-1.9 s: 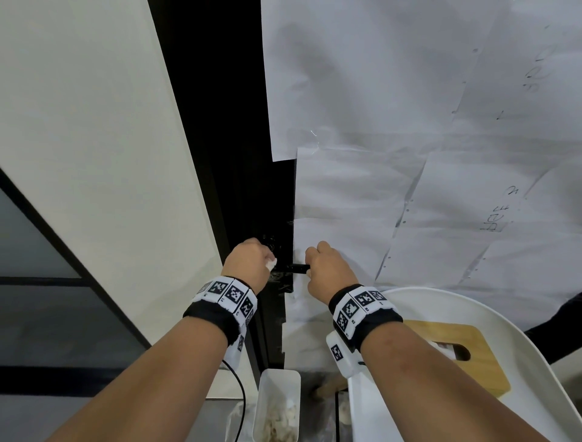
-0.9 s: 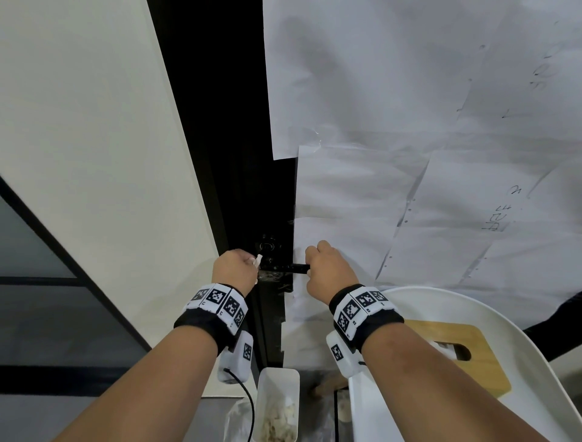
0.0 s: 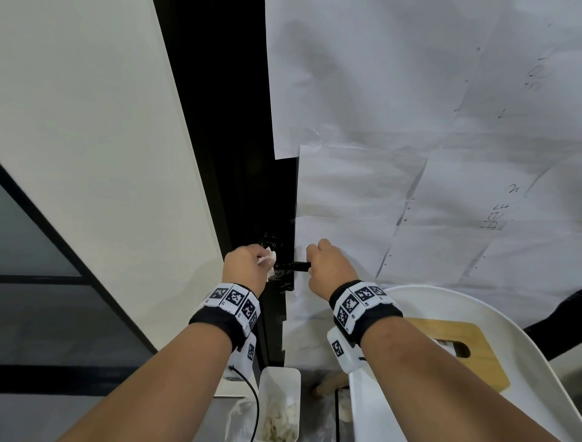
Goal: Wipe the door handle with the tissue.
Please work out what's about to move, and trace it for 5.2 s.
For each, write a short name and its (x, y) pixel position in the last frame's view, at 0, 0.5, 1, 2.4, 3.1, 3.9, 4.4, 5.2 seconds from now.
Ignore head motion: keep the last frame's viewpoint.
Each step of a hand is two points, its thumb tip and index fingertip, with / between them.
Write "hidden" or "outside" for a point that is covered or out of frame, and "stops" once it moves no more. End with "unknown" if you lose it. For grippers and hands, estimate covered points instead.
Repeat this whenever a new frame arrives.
crumpled white tissue: (269, 260) (265, 254) (267, 258) (259, 271) (266, 264) (275, 256) (256, 274) (273, 266)
left hand: (272, 254)/(269, 253) (260, 249)/(258, 242) (259, 248)/(261, 251) (254, 267)/(262, 268) (264, 261)/(272, 254) (266, 254)/(270, 250) (253, 273)/(249, 266) (270, 260)/(268, 265)

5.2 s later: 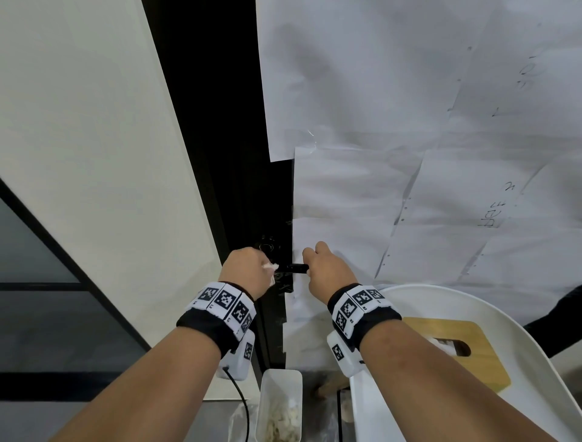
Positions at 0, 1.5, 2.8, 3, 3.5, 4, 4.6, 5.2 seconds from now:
crumpled white tissue: (271, 269) (270, 252) (266, 275) (258, 248) (277, 259) (284, 244) (276, 266) (283, 263)
left hand: (268, 262)/(266, 267) (263, 245)/(267, 251) (265, 274)/(268, 278) (257, 254)/(256, 247) (270, 260)/(267, 254) (265, 259)/(264, 242) (268, 261)/(268, 252) (266, 261)/(271, 251)
right hand: (319, 271)/(311, 265) (321, 272)/(309, 263) (322, 272)/(310, 265) (321, 272)/(311, 267) (291, 252)/(286, 239) (296, 241)/(293, 243) (286, 266)/(266, 261) (295, 271)/(294, 275)

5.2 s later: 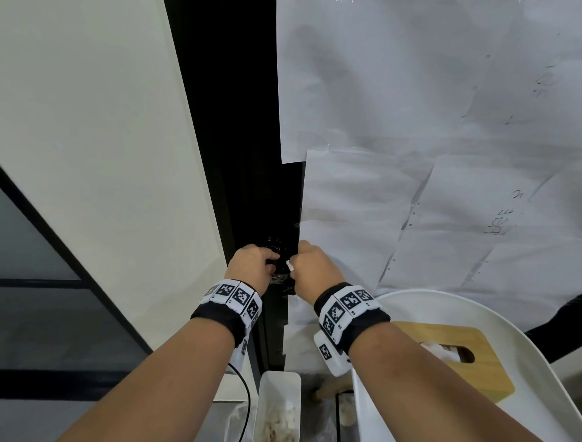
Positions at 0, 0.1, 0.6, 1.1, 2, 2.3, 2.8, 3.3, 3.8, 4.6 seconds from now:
crumpled white tissue: (290, 265) (288, 265) (297, 264) (332, 268) (284, 277) (299, 258) (299, 270) (285, 267) (282, 263) (275, 254)
left hand: (272, 263)/(277, 253) (273, 264)/(278, 253) (271, 262)/(277, 252) (272, 260)/(279, 257) (272, 262)/(280, 258) (272, 262)/(280, 256) (286, 262)/(297, 258) (286, 275)/(283, 273) (281, 268)/(280, 270) (271, 252)/(268, 267)
right hand: (302, 273)/(301, 278) (299, 273)/(296, 275) (315, 273)/(306, 276) (338, 266)/(334, 274) (287, 278)/(284, 278) (303, 265)/(301, 263) (318, 268)/(310, 257) (327, 271)/(319, 270) (317, 267)/(317, 269) (316, 268)/(315, 268)

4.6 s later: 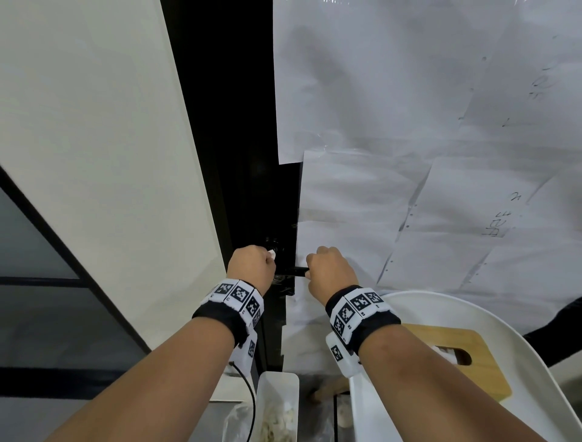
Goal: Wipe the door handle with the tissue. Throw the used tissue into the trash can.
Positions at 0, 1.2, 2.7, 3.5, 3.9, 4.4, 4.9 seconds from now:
crumpled white tissue: (272, 254) (269, 278) (286, 265) (290, 267) (294, 268) (300, 266) (288, 299)
left hand: (268, 252)/(265, 268) (265, 268)/(267, 273) (278, 271)/(282, 255) (288, 266)/(290, 266) (291, 266)/(294, 266) (293, 271)/(299, 271) (277, 298)/(282, 298)
right hand: (313, 268)/(312, 268) (311, 270)/(312, 268) (311, 271)/(309, 262) (298, 266)/(297, 268) (307, 269)/(305, 274) (318, 276)/(310, 274) (300, 304)/(295, 303)

